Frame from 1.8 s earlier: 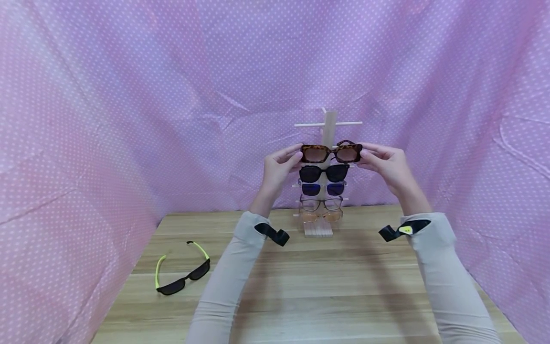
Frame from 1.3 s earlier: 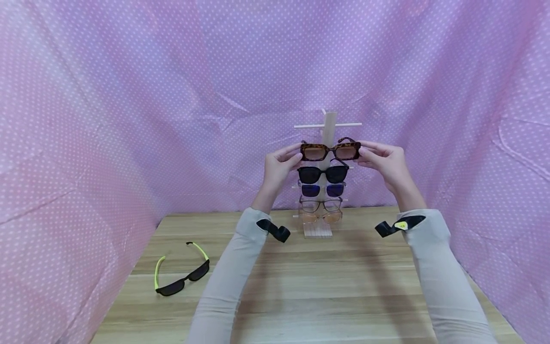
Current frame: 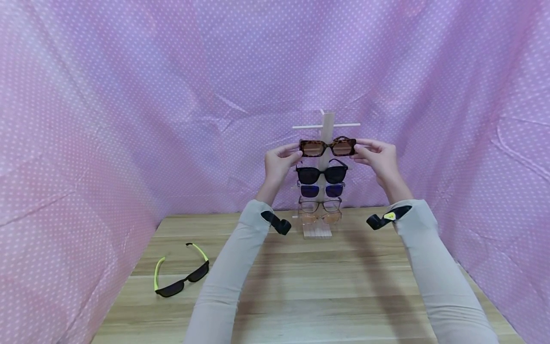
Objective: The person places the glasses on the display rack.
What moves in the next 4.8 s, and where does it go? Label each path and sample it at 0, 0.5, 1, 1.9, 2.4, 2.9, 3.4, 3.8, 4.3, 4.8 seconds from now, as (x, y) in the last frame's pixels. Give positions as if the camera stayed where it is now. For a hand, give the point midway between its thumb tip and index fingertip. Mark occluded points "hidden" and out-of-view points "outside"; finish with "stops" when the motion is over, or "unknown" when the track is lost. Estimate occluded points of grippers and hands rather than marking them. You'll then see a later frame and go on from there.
left hand: (299, 148) (298, 148) (299, 148) (298, 147) (298, 148) (292, 153) (260, 172) (226, 191) (194, 210) (173, 238)
right hand: (353, 142) (354, 143) (354, 143) (355, 143) (355, 145) (358, 151) (340, 170) (309, 186) (269, 207) (241, 226)

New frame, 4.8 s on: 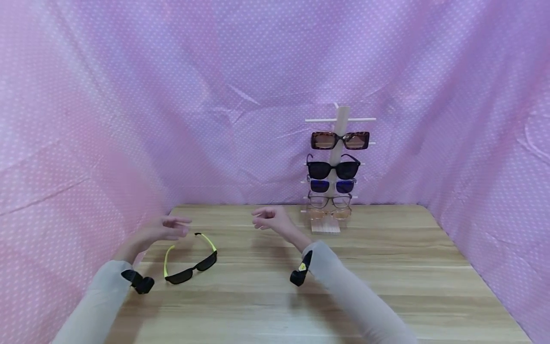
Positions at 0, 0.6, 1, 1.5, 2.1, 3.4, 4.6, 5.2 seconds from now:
black sunglasses with neon yellow arms: (193, 269) (193, 269) (193, 269) (201, 265) (208, 260) (225, 237) (255, 201) (268, 188)
left hand: (184, 229) (165, 255) (162, 267) (170, 268) (180, 266) (197, 242) (223, 202) (235, 188)
right hand: (251, 219) (229, 234) (222, 245) (217, 251) (223, 253) (243, 230) (278, 193) (295, 179)

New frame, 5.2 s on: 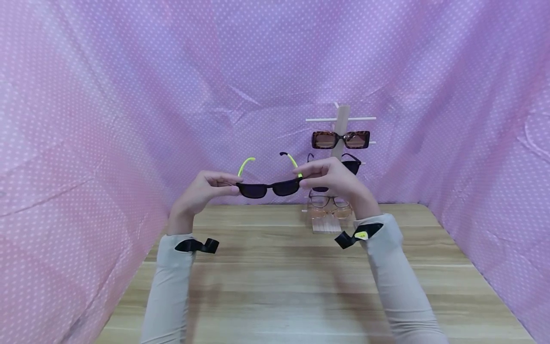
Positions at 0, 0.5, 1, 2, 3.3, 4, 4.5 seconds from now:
black sunglasses with neon yellow arms: (270, 187) (287, 178) (307, 168) (350, 154) (346, 134) (344, 128) (343, 124)
left hand: (237, 188) (252, 177) (272, 166) (316, 146) (315, 123) stops
right hand: (296, 179) (315, 168) (340, 157) (385, 148) (380, 127) (376, 121) (374, 115)

